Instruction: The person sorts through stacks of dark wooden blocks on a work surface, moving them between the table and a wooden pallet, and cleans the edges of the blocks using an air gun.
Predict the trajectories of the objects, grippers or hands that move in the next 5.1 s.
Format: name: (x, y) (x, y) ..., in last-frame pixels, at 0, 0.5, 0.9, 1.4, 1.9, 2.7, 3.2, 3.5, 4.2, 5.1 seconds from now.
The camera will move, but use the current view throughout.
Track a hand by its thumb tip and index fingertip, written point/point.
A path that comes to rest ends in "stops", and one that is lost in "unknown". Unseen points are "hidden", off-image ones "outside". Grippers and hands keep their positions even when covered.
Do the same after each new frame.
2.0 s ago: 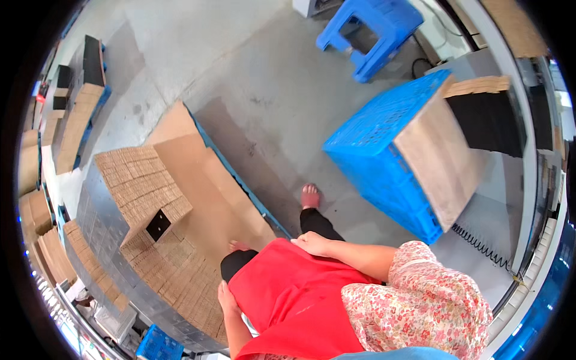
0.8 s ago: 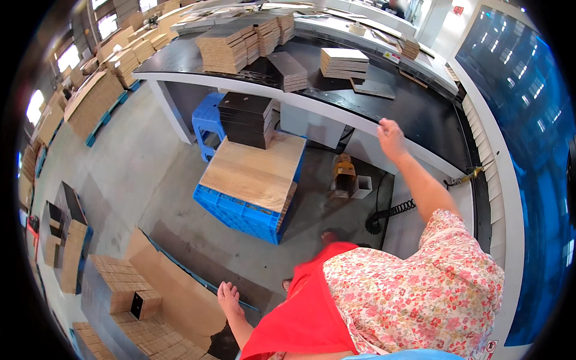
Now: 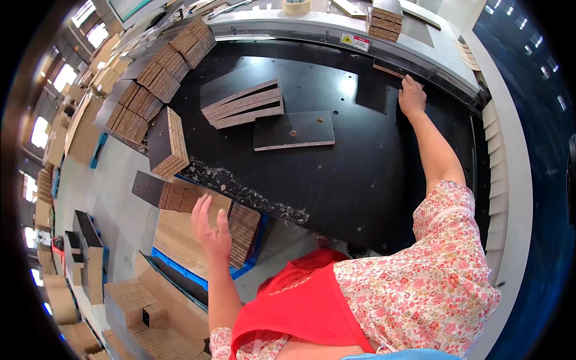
black board with two drilled holes: (392, 69) (388, 76) (363, 83) (281, 136) (292, 133) stops
black rectangular board: (239, 87) (239, 87) (239, 87) (239, 87) (232, 87) (413, 125) (428, 147) (421, 148) (427, 122) (460, 102)
left hand: (221, 211)/(210, 198) (255, 167)/(244, 158) (258, 168)/(246, 159) (253, 159)/(243, 152) (258, 161)/(246, 154) (256, 166)/(247, 155) (254, 166)/(246, 155) (254, 167)/(246, 156) (248, 171)/(243, 159) (235, 175)/(232, 160)
right hand: (400, 90)/(402, 80) (398, 83)/(396, 77) (379, 98)/(377, 90) (278, 132)/(271, 118) (241, 105)/(231, 73) (436, 119)/(427, 114) (454, 147)/(442, 138) (444, 157)/(437, 152) (421, 143)/(425, 143) (446, 103)/(463, 114)

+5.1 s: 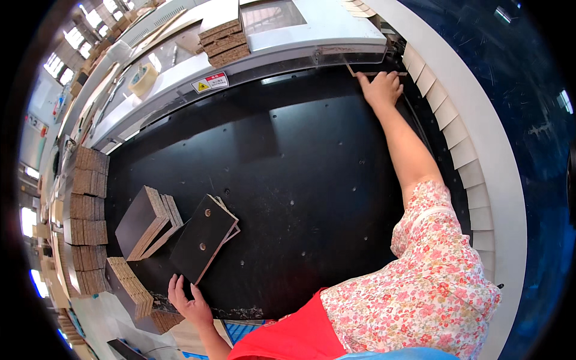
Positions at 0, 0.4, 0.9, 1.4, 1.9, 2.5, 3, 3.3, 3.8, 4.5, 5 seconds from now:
black rectangular board: (374, 66) (378, 64) (379, 67) (380, 62) (387, 61) hidden hidden hidden hidden hidden hidden
stack of black drilled boards: (157, 319) (157, 319) (157, 319) (157, 319) (157, 319) (157, 319) (157, 319) (159, 296) (162, 302) (186, 340) (192, 343)
left hand: (192, 288)/(181, 278) (191, 285)/(180, 276) (195, 281)/(181, 275) (197, 276)/(184, 273) (198, 274)/(186, 270) (195, 331)/(189, 328) (184, 332)/(194, 320) (177, 322)/(189, 311) (174, 319)/(180, 303) (189, 350)/(198, 339) (187, 345)/(191, 337)
right hand: (359, 75)/(385, 74) (354, 74)/(383, 74) (357, 66)/(375, 69) (359, 63)/(380, 68) (315, 86)/(333, 81) (175, 280)/(165, 275) (184, 295)/(191, 287) (174, 271)/(177, 274) (184, 278)/(184, 277) (202, 330)/(205, 334) (197, 328)/(200, 330)

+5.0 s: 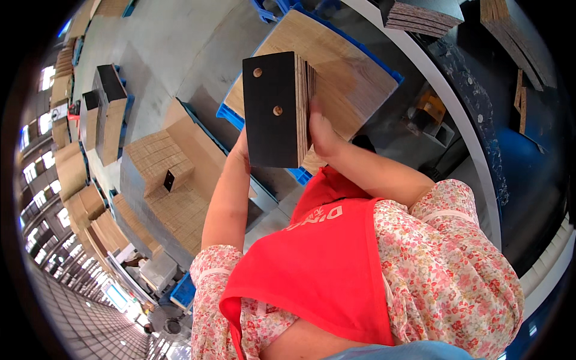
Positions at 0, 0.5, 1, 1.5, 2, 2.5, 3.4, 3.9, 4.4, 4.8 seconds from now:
stack of black drilled boards: (275, 110) (267, 120) (265, 124) (270, 124) (276, 119) (277, 127) (279, 137) (283, 133) stops
left hand: (267, 107)/(279, 100) (240, 74)/(269, 75) (231, 76)/(267, 76) (244, 109)/(265, 100) (264, 144)/(283, 126) (292, 141)/(283, 125) (278, 147)/(275, 133) (222, 161)/(251, 139) (216, 157)/(250, 136) (225, 160)/(253, 139)
right hand: (311, 99)/(295, 101) (301, 75)/(294, 81) (307, 85)/(298, 87) (307, 112)/(285, 118) (311, 58)/(306, 71) (328, 77)/(321, 90) (314, 72)/(303, 93) (303, 64)/(287, 90) (296, 58)/(283, 77) (311, 59)/(295, 81)

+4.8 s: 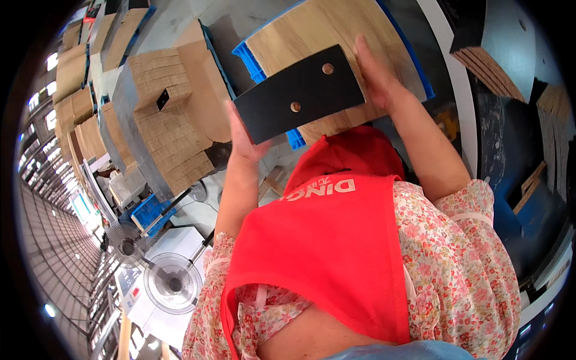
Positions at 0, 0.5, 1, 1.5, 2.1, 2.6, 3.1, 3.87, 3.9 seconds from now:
stack of black drilled boards: (299, 94) (289, 101) (289, 103) (236, 159) (174, 202) (135, 171) (113, 146) (137, 113) (138, 112)
left hand: (227, 101)/(263, 89) (294, 109)/(296, 96) (271, 94)/(289, 80) (244, 126)/(269, 106) (186, 179)/(198, 165) (160, 156)/(168, 145) (138, 136)/(146, 126) (158, 113)/(163, 109) (159, 114)/(162, 109)
right hand: (358, 38)/(330, 50) (350, 49)/(330, 63) (356, 57)/(347, 54) (337, 88)/(318, 85) (231, 148)/(226, 137) (175, 122)/(173, 125) (148, 100)/(147, 112) (168, 84)/(165, 95) (169, 84)/(165, 95)

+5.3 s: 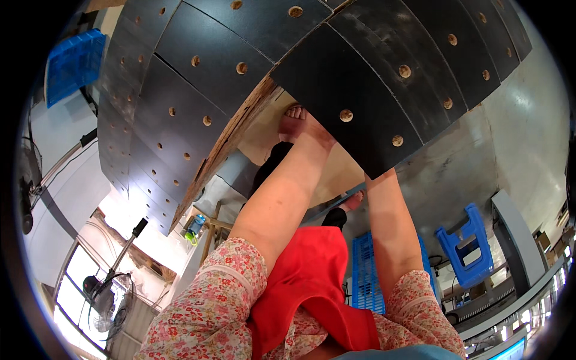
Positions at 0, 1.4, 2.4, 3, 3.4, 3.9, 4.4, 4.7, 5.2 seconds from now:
stack of black drilled boards: (347, 101) (372, 252) stops
left hand: (304, 76)/(330, 63) (321, 128)/(315, 135) (301, 263)/(298, 251) (300, 287)/(298, 278) (350, 319)/(346, 314) outside (384, 359)/(388, 358) (388, 358)/(392, 358) (390, 355)/(393, 355)
right hand: (390, 117)/(364, 109) (369, 234)/(360, 232) (373, 278)/(369, 273) (354, 333)/(353, 329) outside outside outside outside outside

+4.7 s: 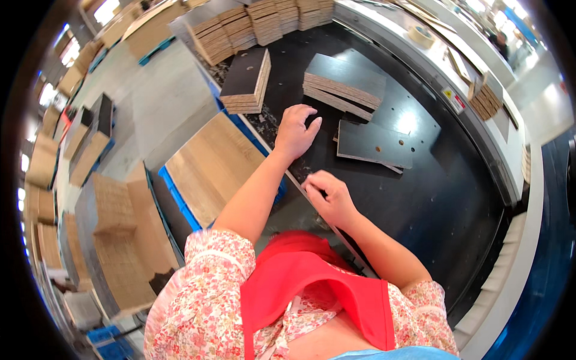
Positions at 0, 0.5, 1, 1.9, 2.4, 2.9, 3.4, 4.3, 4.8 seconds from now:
black rectangular board: hidden hidden hidden hidden hidden hidden hidden (479, 150) (458, 139)
left hand: (317, 120)/(313, 111) (310, 123)/(304, 115) (306, 118)/(302, 114) (304, 122)/(297, 109) (301, 120)/(294, 111) stops
right hand: (308, 188)/(308, 184) (332, 227)/(330, 223) (310, 225)/(308, 221) (305, 237)/(306, 233) (303, 238)/(305, 234) (306, 238)/(304, 232) (308, 238)/(306, 232) (436, 135)/(441, 130) (459, 153)/(463, 149)

